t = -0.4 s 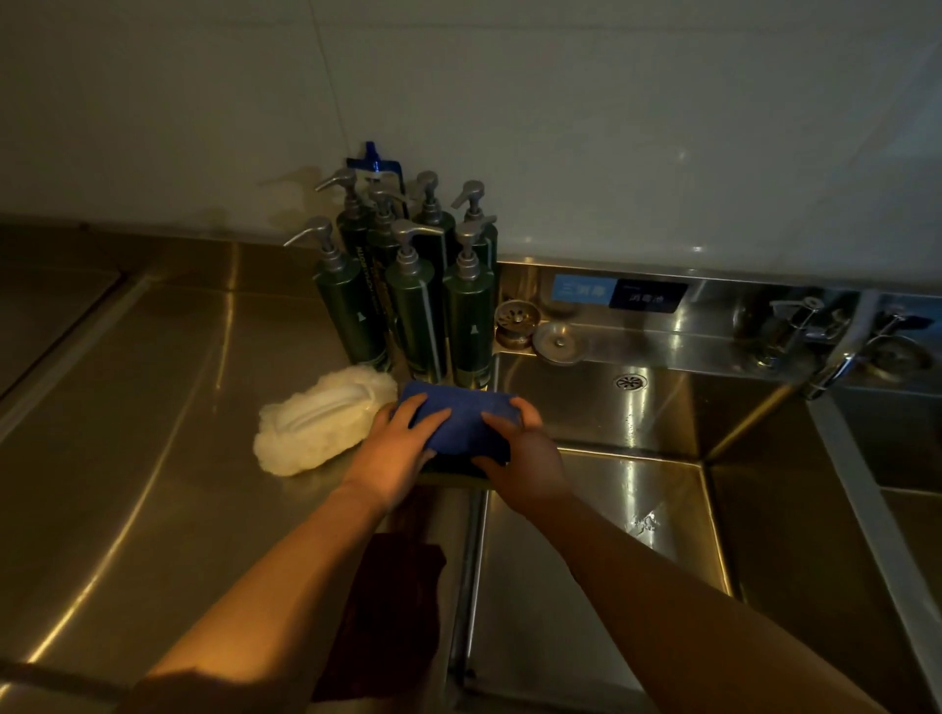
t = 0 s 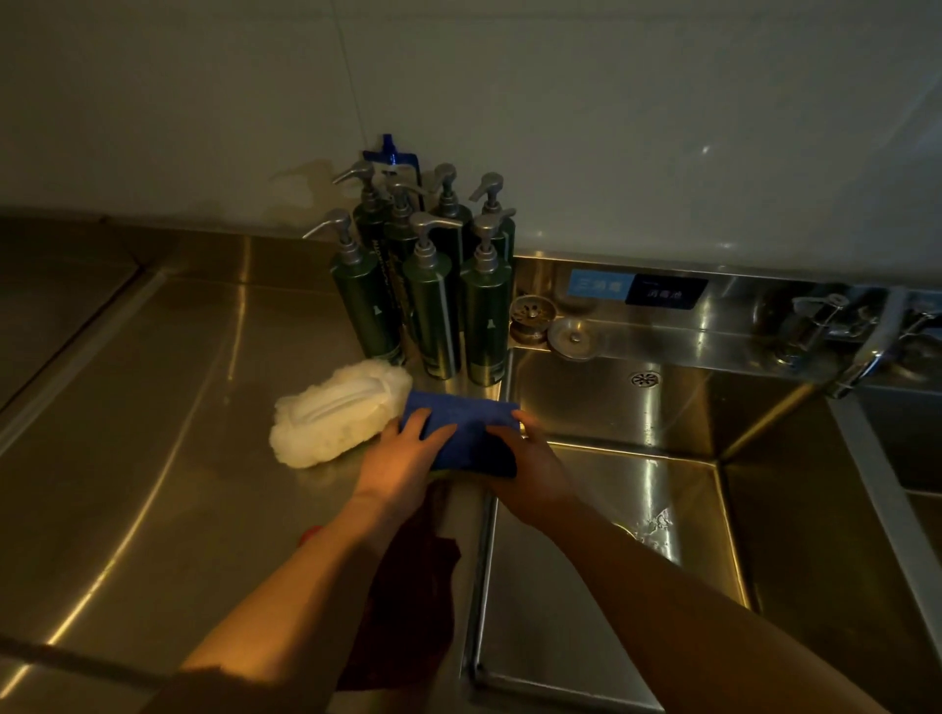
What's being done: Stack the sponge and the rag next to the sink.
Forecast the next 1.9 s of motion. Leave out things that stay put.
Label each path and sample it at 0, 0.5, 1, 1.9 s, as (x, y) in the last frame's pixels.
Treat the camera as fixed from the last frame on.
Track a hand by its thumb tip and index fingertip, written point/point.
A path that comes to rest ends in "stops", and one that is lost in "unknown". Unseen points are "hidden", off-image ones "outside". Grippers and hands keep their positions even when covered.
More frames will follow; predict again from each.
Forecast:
fluffy white sponge: (340, 412) (340, 412) (331, 394) (418, 385)
left hand: (437, 467)/(452, 415) (396, 416)/(411, 372) (375, 400)/(386, 364) (445, 390)/(475, 364)
right hand: (478, 468)/(484, 427) (462, 462)/(481, 410) (480, 457)/(484, 419) (477, 437)/(502, 396)

